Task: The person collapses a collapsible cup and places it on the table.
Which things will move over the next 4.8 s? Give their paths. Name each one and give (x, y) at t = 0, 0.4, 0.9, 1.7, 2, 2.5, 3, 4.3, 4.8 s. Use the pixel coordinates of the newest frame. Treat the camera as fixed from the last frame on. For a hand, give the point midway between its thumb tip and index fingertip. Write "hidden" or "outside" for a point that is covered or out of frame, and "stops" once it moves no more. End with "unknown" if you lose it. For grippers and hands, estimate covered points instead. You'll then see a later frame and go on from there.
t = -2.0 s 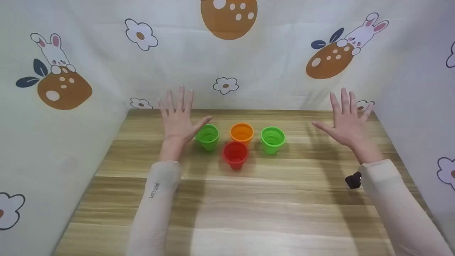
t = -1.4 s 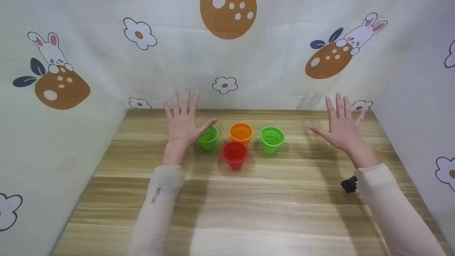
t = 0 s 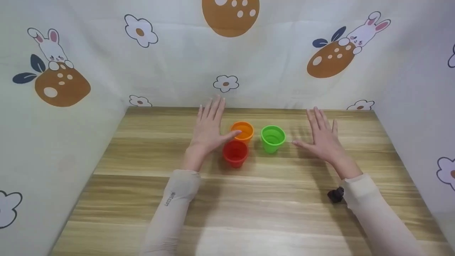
left hand: (229, 116) (235, 120) (242, 122) (254, 125) (258, 126) (262, 129) stops
right hand: (297, 127) (292, 130) (286, 133) (280, 136) (279, 136) (277, 136) (275, 138) (279, 131) (279, 130)

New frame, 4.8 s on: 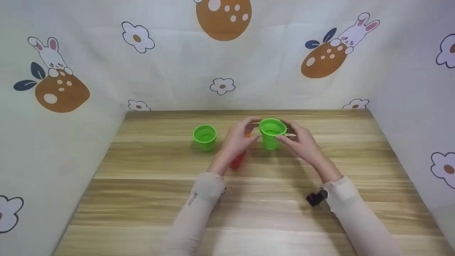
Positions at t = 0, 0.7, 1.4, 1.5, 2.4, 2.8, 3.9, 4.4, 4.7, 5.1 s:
green collapsible cup: (272, 134) (270, 134) (269, 135) (269, 136) (268, 137) (268, 138) (267, 140) stops
right hand: (275, 130) (273, 129) (273, 130) (272, 130) (271, 130) (271, 130) (268, 134) (267, 136) stops

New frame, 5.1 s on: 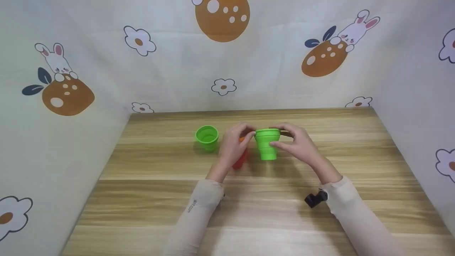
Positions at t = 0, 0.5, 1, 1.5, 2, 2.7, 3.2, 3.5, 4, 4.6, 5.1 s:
left hand: (253, 133) (253, 135) (255, 136) (261, 139) (261, 141) (261, 141) stops

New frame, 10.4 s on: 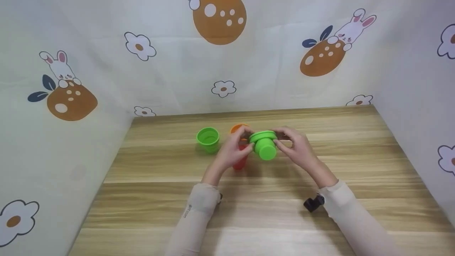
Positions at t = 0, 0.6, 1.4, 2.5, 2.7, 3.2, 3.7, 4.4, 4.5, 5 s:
left hand: (251, 141) (254, 142) (259, 143) (256, 140) (256, 140) (256, 140) (257, 141) (261, 144) stops

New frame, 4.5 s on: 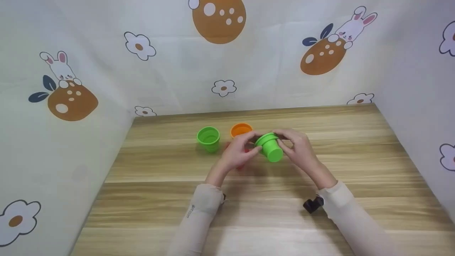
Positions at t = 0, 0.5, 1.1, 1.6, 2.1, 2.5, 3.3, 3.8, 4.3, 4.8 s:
left hand: (261, 145) (260, 144) (258, 143) (257, 142) (258, 143) (259, 142) (257, 141) stops

